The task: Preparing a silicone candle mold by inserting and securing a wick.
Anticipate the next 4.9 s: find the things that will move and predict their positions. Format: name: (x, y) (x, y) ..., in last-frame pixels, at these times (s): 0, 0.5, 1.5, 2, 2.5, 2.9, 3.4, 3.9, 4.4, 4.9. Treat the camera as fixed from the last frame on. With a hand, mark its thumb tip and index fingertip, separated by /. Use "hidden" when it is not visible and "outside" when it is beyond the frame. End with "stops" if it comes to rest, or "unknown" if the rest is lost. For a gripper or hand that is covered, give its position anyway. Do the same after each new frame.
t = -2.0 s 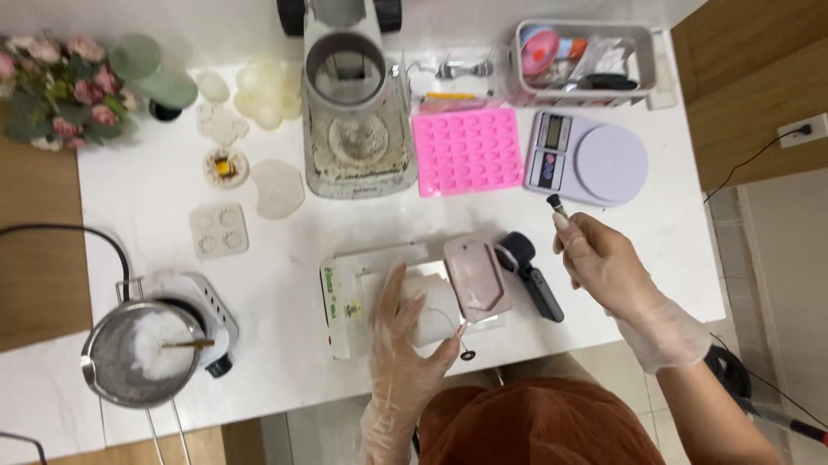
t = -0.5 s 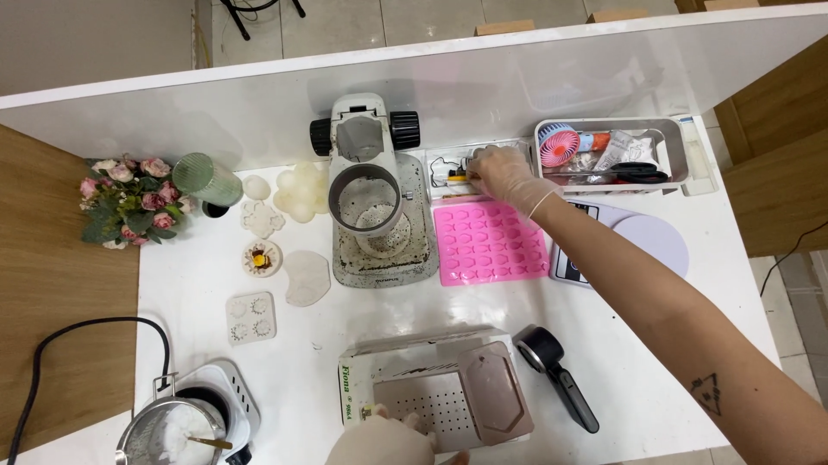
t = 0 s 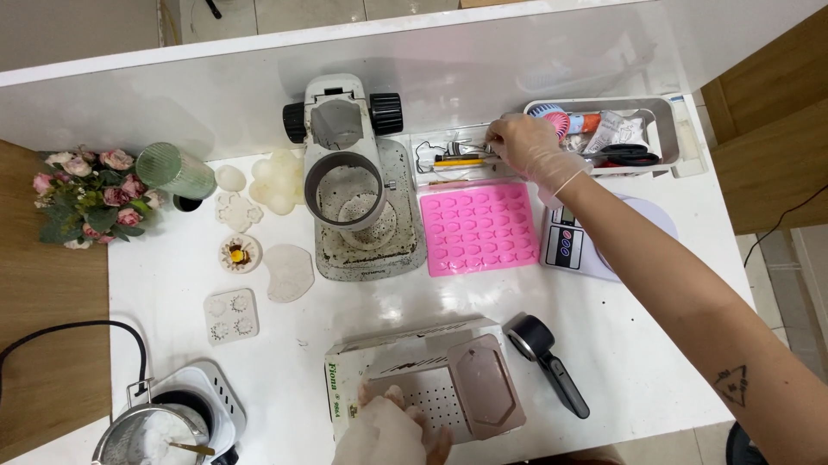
translucent white silicone candle mold: hidden hidden (408, 375) outside outside outside outside outside hidden hidden
wooden-handled awl: hidden hidden (563, 181) outside outside hidden hidden hidden outside outside
right hand: (492, 143)/(492, 140) (490, 168)/(488, 162) (544, 187)/(548, 179) outside outside unknown

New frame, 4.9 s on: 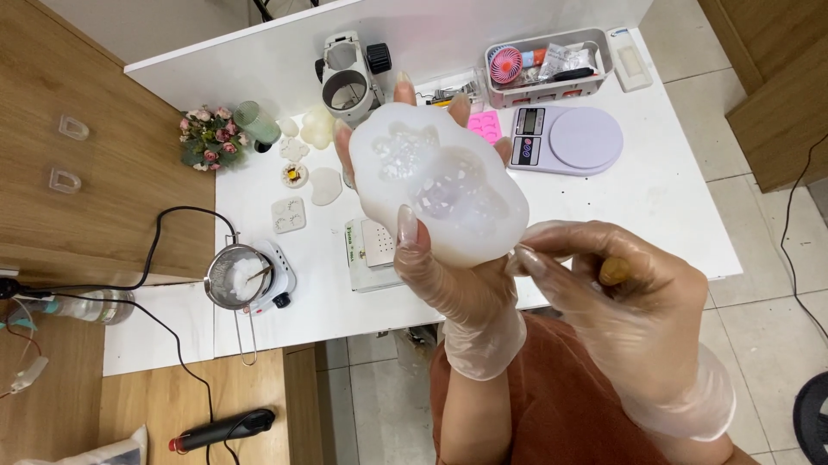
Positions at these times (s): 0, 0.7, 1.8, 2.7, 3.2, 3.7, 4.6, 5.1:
translucent white silicone candle mold: (437, 183) (438, 193) (449, 191) (459, 190) (430, 197) (444, 202) stops
wooden-handled awl: (611, 270) (594, 318) (590, 322) (591, 315) (680, 318) (652, 344) (651, 346) (646, 357)
candle wick with metal tab: (515, 261) hidden hidden hidden (535, 289) (556, 289) (552, 296) (555, 296)
left hand: (426, 221)/(341, 128) (429, 231)/(337, 145) (448, 226)/(351, 122) (460, 216)/(368, 123) (379, 208)/(400, 143) (398, 209)/(410, 160) stops
right hand: (530, 266)/(533, 239) (527, 260)/(551, 241) (526, 263)/(553, 246) (529, 257)/(554, 243) (694, 319)/(628, 265) (703, 392)/(612, 305) (656, 382)/(648, 282) (570, 352)/(587, 313)

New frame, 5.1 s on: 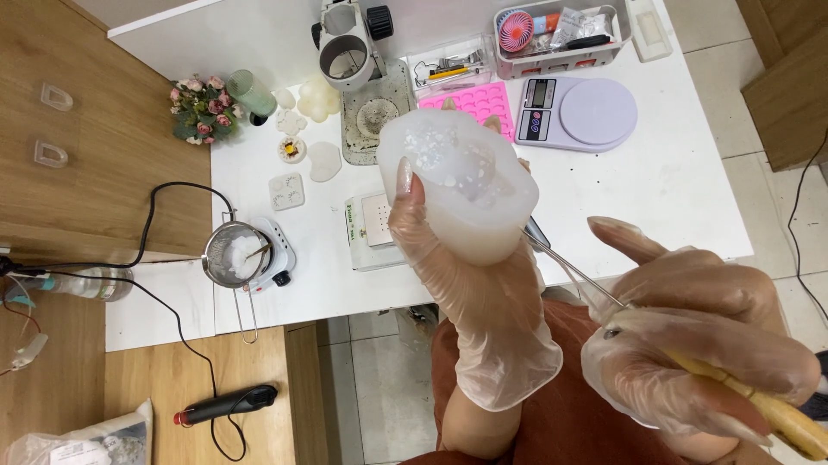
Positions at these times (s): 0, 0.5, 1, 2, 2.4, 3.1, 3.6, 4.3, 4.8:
translucent white silicone candle mold: (458, 183) (458, 185) (451, 187) (378, 176) (418, 181) (451, 175) (418, 168) (438, 163) (435, 202)
wooden-handled awl: (673, 351) (660, 351) (619, 363) (553, 285) (543, 301) (547, 309) (536, 306) (544, 304) (553, 312)
candle wick with metal tab: (572, 282) (571, 278) (551, 267) (504, 264) hidden hidden (529, 258) (536, 261) (522, 283)
left hand: (405, 189)/(420, 136) (404, 189)/(421, 138) (405, 199)/(421, 139) (355, 148)/(265, 5) (345, 146)/(306, 72) (329, 182)/(307, 98) (332, 202)/(319, 115) (337, 216)/(339, 124) (311, 308)/(350, 58)
right hand: (588, 344)/(608, 302) (681, 395)/(647, 290) (615, 407)/(567, 317) (537, 277)/(575, 270) (533, 290)/(551, 284) (533, 288)/(559, 291) (516, 293)/(545, 286) (523, 286)/(551, 283) (538, 293)/(572, 291)

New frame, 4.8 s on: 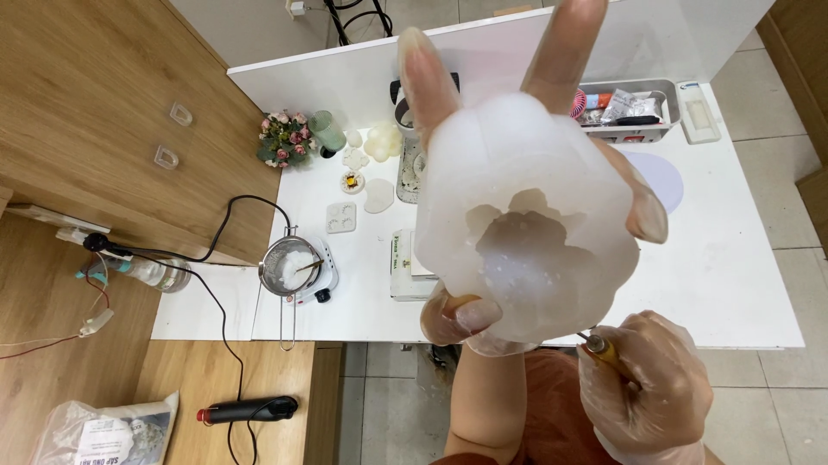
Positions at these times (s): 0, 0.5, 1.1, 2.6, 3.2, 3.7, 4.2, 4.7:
translucent white silicone candle mold: (525, 222) (449, 240) (416, 231) (472, 159) (475, 166) (471, 183) (500, 234) (511, 254)
wooden-handled awl: (603, 351) (583, 361) (594, 368) (617, 333) (615, 338) (612, 342) (609, 380) (605, 384)
candle wick with metal tab: (578, 316) (560, 337) (557, 346) (525, 298) (517, 299) (511, 315) hidden hidden
left hand: (416, 291)/(474, 112) (409, 342)/(499, 135) (366, 350)/(466, 150) (420, 206)/(411, 95) (453, 200)/(428, 105) (481, 200)/(461, 153) (450, 200)/(428, 159) (432, 202)/(408, 164)
right hand: (589, 334)/(624, 333) (567, 350)/(599, 340) (580, 356)/(599, 355) (590, 317)/(619, 314) (588, 326)/(617, 313) (588, 325)/(612, 322) (591, 364)/(606, 346) (593, 379)/(610, 346)

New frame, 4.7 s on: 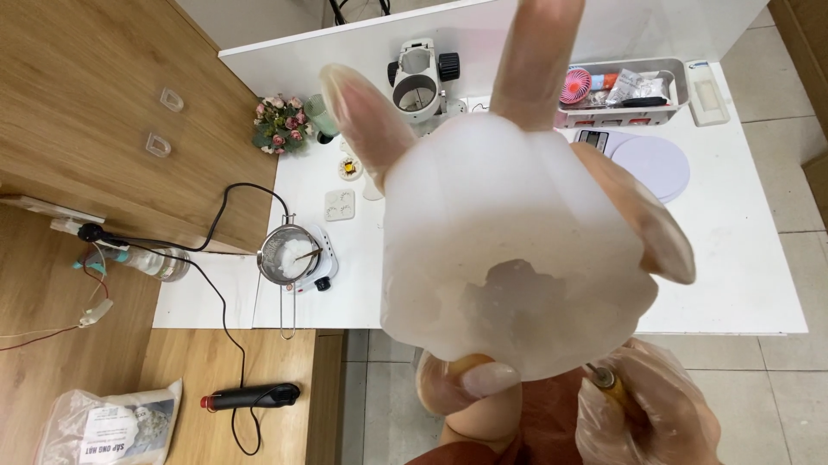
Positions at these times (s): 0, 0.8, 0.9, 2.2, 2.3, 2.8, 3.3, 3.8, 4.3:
translucent white silicone candle mold: (514, 248) (551, 259) (547, 258) (479, 150) (475, 158) (507, 197) (531, 198) (484, 210) (526, 214)
wooden-handled awl: (612, 387) (612, 397) (612, 395) (579, 295) (576, 298) (592, 323) (598, 322) (592, 338) (617, 353)
left hand: (433, 196)/(408, 156) (427, 206)/(396, 171) (425, 212)/(393, 176) (512, 211)/(447, 146) (540, 224)/(444, 154) (577, 288)/(464, 219) (584, 309)/(477, 215) (563, 327)/(414, 221) (589, 350)/(445, 221)
right hand: (599, 382)/(617, 349) (593, 372)/(610, 344) (592, 369)/(607, 348) (554, 282)/(573, 283) (555, 286)/(575, 289) (572, 314)/(592, 308) (576, 311)/(598, 303) (567, 321)/(596, 310) (581, 336)/(621, 330)

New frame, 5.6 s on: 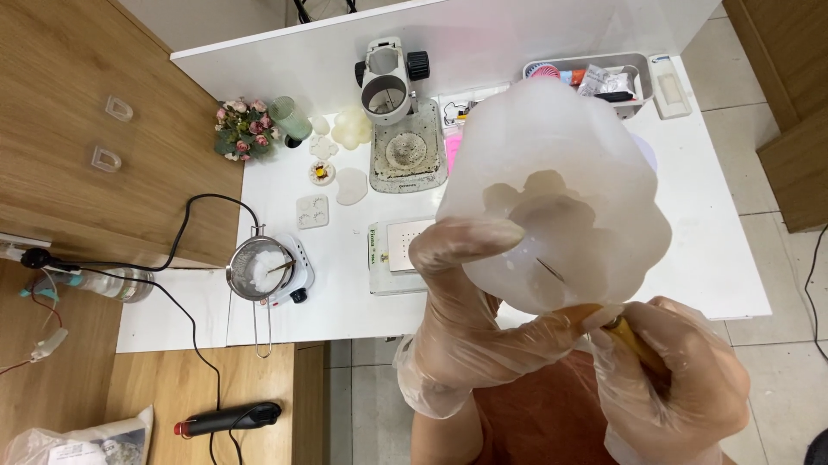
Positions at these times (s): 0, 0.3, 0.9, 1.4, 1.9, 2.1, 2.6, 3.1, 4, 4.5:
translucent white silicone candle mold: (554, 200) (549, 197) (508, 199) (512, 262) (560, 284) (558, 286) (429, 217) (442, 191) (446, 199) (442, 200)
wooden-handled awl: (625, 335) (653, 347) (632, 323) hidden hidden hidden (582, 315) (562, 280) (540, 314) (539, 319)
candle wick with metal tab: hidden (601, 329) hidden hidden hidden hidden hidden (505, 296) stops
left hand: (601, 321)/(497, 238) (585, 297)/(471, 194) (568, 285)/(460, 207) (509, 350)/(447, 311) (474, 360)/(432, 329) (492, 347)/(427, 293) (490, 289)/(370, 179) (487, 246)/(401, 167) (482, 241)/(411, 182) (478, 246)/(403, 183)
right hand: (586, 320)/(624, 313) (624, 336)/(658, 328) (625, 323)/(670, 295) unknown

